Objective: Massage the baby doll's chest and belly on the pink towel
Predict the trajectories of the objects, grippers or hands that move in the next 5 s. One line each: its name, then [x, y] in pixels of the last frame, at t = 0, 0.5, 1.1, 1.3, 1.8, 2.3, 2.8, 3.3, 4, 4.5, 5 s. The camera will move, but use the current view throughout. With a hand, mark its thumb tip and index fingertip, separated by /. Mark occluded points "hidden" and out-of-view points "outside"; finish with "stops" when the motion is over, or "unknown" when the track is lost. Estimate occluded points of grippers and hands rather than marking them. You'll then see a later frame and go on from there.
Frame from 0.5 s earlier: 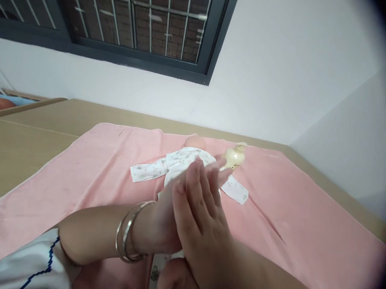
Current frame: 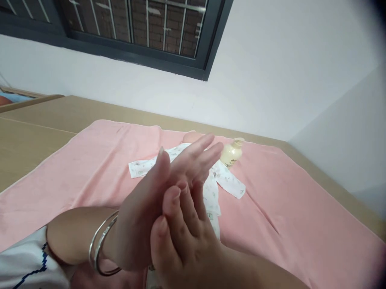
baby doll in white patterned pajamas: [210, 189] [210, 189] [187, 188] [188, 188] [190, 189] [191, 190] [194, 189] [191, 191] stops
right hand: [136, 254]/[117, 224] [197, 178]/[196, 151] [189, 158]/[184, 149] [190, 159]/[194, 149] [195, 159]/[196, 149] [192, 162]/[188, 154] [198, 156]/[199, 148] [197, 156]/[197, 152] [198, 159]/[198, 158] [197, 157]/[199, 150] [194, 159]/[194, 152]

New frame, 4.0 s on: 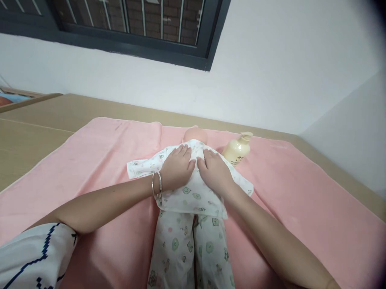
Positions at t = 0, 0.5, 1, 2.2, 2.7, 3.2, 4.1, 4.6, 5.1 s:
left hand: [194, 159]/[193, 149] [195, 157]/[193, 147] [193, 154]/[192, 146] [193, 156]/[192, 147] [193, 155]/[193, 153] [195, 162]/[193, 161] [194, 154]/[189, 155] [194, 159]/[192, 152] [195, 157]/[194, 153]
right hand: [201, 157]/[200, 155] [200, 155]/[202, 147] [196, 156]/[196, 149] [200, 153]/[197, 151] [201, 157]/[200, 163] [200, 156]/[199, 161] [201, 154]/[198, 151] stops

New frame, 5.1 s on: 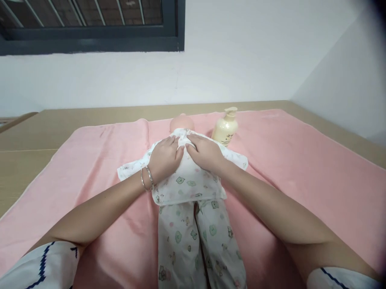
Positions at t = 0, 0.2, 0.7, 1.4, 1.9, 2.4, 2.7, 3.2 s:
left hand: [183, 145]/[183, 141] [185, 146]/[184, 139] [183, 147]/[185, 139] [180, 145]/[180, 136] [180, 145]/[181, 136] [182, 142]/[184, 133] [197, 106]/[215, 108] [194, 104]/[212, 108]
right hand: [188, 144]/[185, 140] [188, 143]/[188, 136] [188, 141]/[187, 138] [186, 144]/[186, 132] [185, 143]/[181, 133] [201, 134]/[192, 123] [226, 121]/[226, 100] [225, 122]/[219, 114]

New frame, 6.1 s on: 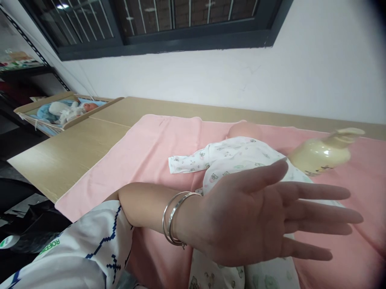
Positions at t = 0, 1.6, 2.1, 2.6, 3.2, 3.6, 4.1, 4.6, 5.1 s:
baby doll in white patterned pajamas: [244, 163] [244, 163] [244, 163] [244, 163] [239, 205] stops
left hand: [283, 162]/[344, 197] [266, 193]/[311, 209] [278, 164]/[291, 166] [263, 160]/[308, 191] [242, 147]/[244, 140] [239, 153]/[242, 147] [240, 153]/[247, 152] [238, 156]/[244, 150] [240, 159]/[242, 149]

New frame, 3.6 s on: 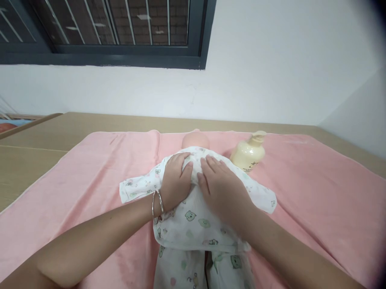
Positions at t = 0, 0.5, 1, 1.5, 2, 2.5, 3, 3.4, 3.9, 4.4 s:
left hand: [189, 161]/[193, 154] [190, 161]/[197, 159] [190, 164]/[195, 157] [192, 167]/[193, 156] [199, 172]/[199, 160] [198, 168]/[195, 158] [197, 166]/[192, 159] [196, 163]/[193, 164] [195, 163]/[192, 161] [199, 165]/[192, 164]
right hand: [200, 172]/[197, 159] [198, 173]/[194, 159] [199, 167]/[202, 152] [199, 166]/[207, 152] [203, 164]/[206, 155] [204, 166]/[204, 155] stops

